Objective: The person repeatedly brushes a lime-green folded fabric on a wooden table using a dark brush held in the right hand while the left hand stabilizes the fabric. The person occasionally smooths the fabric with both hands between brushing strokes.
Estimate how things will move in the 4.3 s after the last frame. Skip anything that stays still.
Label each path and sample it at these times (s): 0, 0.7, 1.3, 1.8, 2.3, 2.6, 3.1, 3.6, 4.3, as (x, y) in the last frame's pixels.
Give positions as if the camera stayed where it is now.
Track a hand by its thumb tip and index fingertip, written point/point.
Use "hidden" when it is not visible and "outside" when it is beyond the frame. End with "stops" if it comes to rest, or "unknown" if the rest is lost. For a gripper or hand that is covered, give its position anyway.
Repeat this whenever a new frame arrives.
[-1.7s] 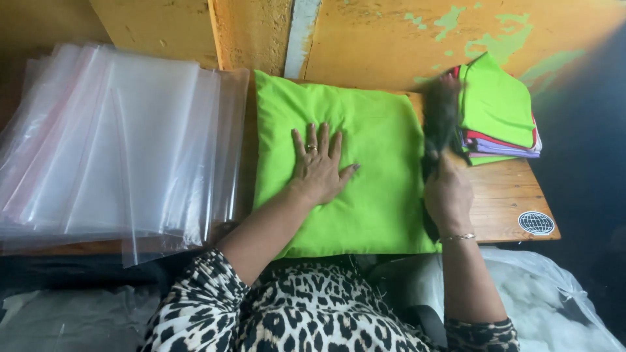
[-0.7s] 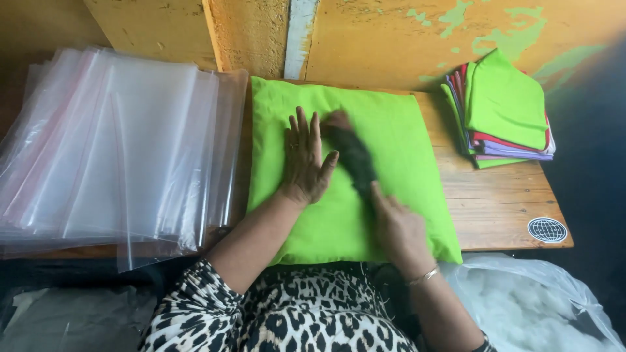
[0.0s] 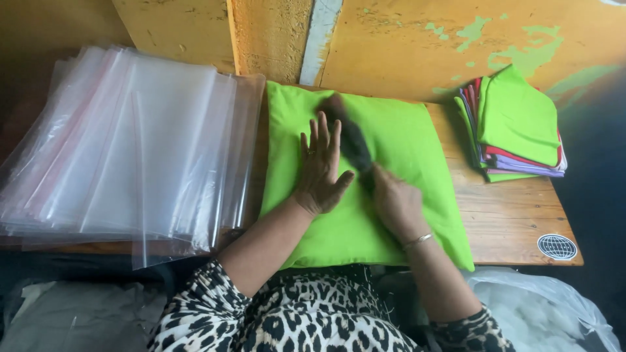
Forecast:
lime-green cushion: (358, 176) (358, 176) (358, 176) (351, 179) (358, 189) (382, 180) (367, 197) stops
dark feather duster: (358, 154) (390, 165) (482, 187) (440, 145) (378, 138) (431, 149) (436, 141) (457, 171) (449, 174)
left hand: (359, 180)/(338, 121) (359, 167)/(341, 131) (371, 187)/(348, 151) (367, 190)/(343, 162) (387, 155)/(363, 119) (364, 177)/(350, 147) (367, 189)/(351, 141) (382, 189)/(371, 155) (371, 185)/(357, 152)
right hand: (382, 184)/(374, 165) (408, 206)/(406, 186) (488, 232)/(496, 224) (450, 202)/(455, 189) (403, 185)/(396, 154) (448, 195)/(448, 173) (450, 188)/(455, 166) (472, 206)/(470, 192) (471, 219)/(466, 198)

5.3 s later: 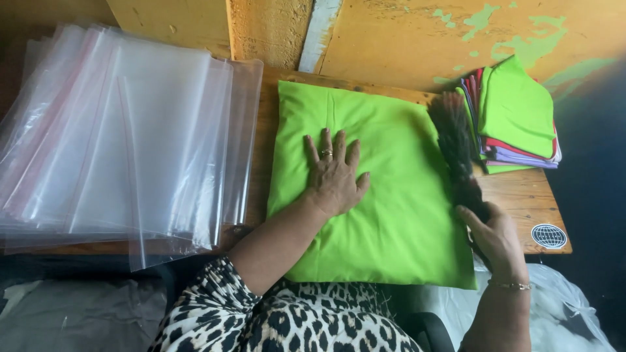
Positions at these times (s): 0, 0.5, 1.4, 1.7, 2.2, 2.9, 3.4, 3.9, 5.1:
lime-green cushion: (366, 184) (352, 181) (369, 179) (360, 174) (360, 174) (360, 174) (360, 174) (360, 174) (363, 184)
dark feather duster: (460, 166) (444, 87) (364, 149) (424, 134) (395, 156) (354, 143) (447, 153) (380, 151) (417, 139)
left hand: (369, 173)/(357, 140) (376, 188)/(369, 191) (382, 194)/(358, 125) (377, 175)/(353, 140) (369, 171)/(342, 136) (388, 188)/(367, 121) (362, 160)/(345, 129) (368, 169)/(345, 151) (384, 209)/(369, 170)
right hand: (458, 209)/(467, 215) (450, 134)/(459, 131) (400, 189)/(384, 167) (453, 166)/(440, 149) (432, 205)/(422, 181) (383, 164)/(371, 151) (464, 198)/(460, 177) (418, 184)/(407, 165) (444, 177)/(443, 161)

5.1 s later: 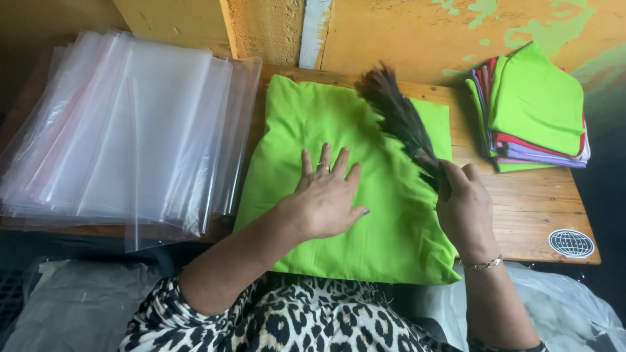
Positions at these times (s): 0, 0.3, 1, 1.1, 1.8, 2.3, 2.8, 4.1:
dark feather duster: (413, 137) (376, 156) (369, 155) (404, 132) (349, 126) (458, 153) (341, 163) (391, 164)
left hand: (365, 208)/(356, 168) (348, 153)/(334, 146) (363, 144)/(330, 97) (364, 145)/(333, 98) (362, 148)/(339, 99) (350, 143)/(331, 117) (353, 163)/(319, 95) (357, 166)/(351, 150)
right hand: (441, 178)/(441, 160) (421, 199)/(399, 172) (414, 190)/(392, 166) (437, 164)/(423, 144) (383, 153)/(365, 133) (469, 194)/(467, 169) (384, 186)/(365, 168) (430, 206)/(418, 186)

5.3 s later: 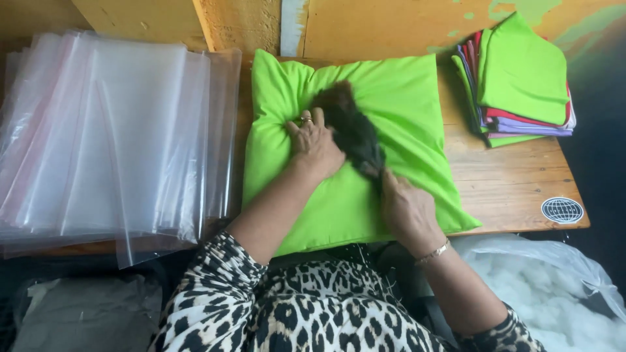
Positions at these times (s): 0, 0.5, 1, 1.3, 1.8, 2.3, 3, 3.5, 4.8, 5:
lime-green cushion: (350, 152) (344, 157) (351, 167) (345, 167) stops
dark feather duster: (364, 149) (447, 159) (457, 65) (347, 144) (436, 111) (429, 115) (343, 145) (418, 107) (385, 133) (372, 141)
left hand: (335, 145)/(328, 135) (340, 141)/(325, 116) (337, 132)/(341, 126) (361, 134)/(328, 96) (365, 142)/(344, 113) (361, 148)/(339, 118) (309, 129)/(303, 100) (323, 121)/(313, 95) (328, 121)/(314, 88) (325, 123)/(309, 92)
right hand: (388, 192)/(386, 173) (449, 188)/(451, 177) (469, 98)/(471, 95) (374, 194)/(358, 162) (433, 146)/(434, 124) (419, 144)/(436, 129) (378, 184)/(362, 152) (425, 144)/(427, 115) (403, 171)/(397, 142) (402, 184)/(388, 152)

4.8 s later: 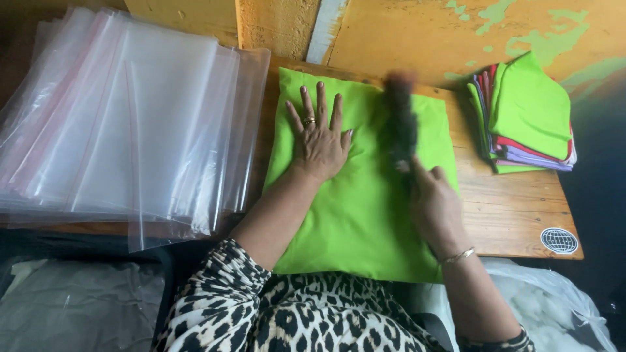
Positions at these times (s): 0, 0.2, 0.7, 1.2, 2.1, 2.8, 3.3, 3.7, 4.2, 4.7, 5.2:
lime-green cushion: (362, 178) (362, 178) (362, 178) (362, 178) (362, 178) (362, 178) (362, 178) (362, 178) (362, 178) (362, 178) (373, 172)
dark feather duster: (403, 147) (388, 153) (357, 165) (419, 145) (355, 157) (405, 148) (359, 166) (468, 141) (443, 150) (350, 199) (462, 151)
left hand: (351, 129)/(340, 96) (347, 130)/(334, 98) (364, 133)/(336, 88) (368, 137)/(342, 93) (345, 122)/(319, 80) (349, 125)/(327, 88) (356, 128)/(329, 88) (365, 135)/(346, 108) (355, 126)/(344, 103) (359, 174)/(329, 124) (377, 187)/(357, 141)
right hand: (417, 185)/(413, 157) (414, 199)/(402, 166) (378, 210)/(362, 175) (424, 179)/(426, 156) (384, 196)/(371, 167) (424, 184)/(417, 163) (384, 217)/(375, 181) (467, 171)/(470, 151) (451, 179)/(448, 164) (390, 245)/(369, 206) (458, 192)/(466, 169)

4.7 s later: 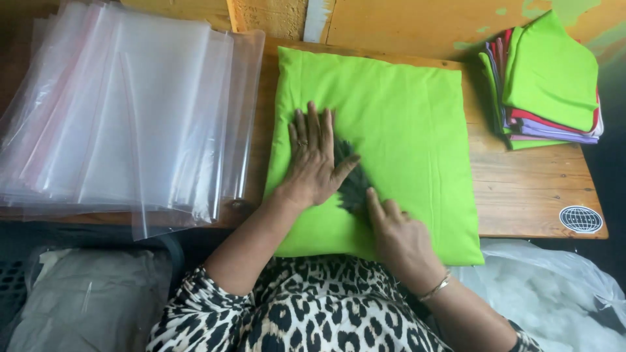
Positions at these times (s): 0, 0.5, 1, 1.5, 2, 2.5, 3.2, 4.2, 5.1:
dark feather duster: (352, 184) (470, 129) (421, 103) (445, 125) (344, 157) (446, 127) (459, 120) (358, 135) (450, 117)
left hand: (357, 158)/(325, 108) (378, 171)/(358, 124) (361, 162)/(358, 131) (360, 163)/(351, 128) (339, 172)/(322, 157) (348, 158)/(334, 128) (355, 100)/(336, 79) (342, 116)/(341, 98) (364, 99)/(344, 57)
right hand: (394, 230)/(371, 190) (465, 173)/(474, 148) (440, 122)/(431, 106) (460, 162)/(455, 139) (378, 195)/(365, 165) (449, 152)/(454, 127) (460, 149)/(458, 129) (388, 179)/(375, 147) (459, 150)/(454, 128)

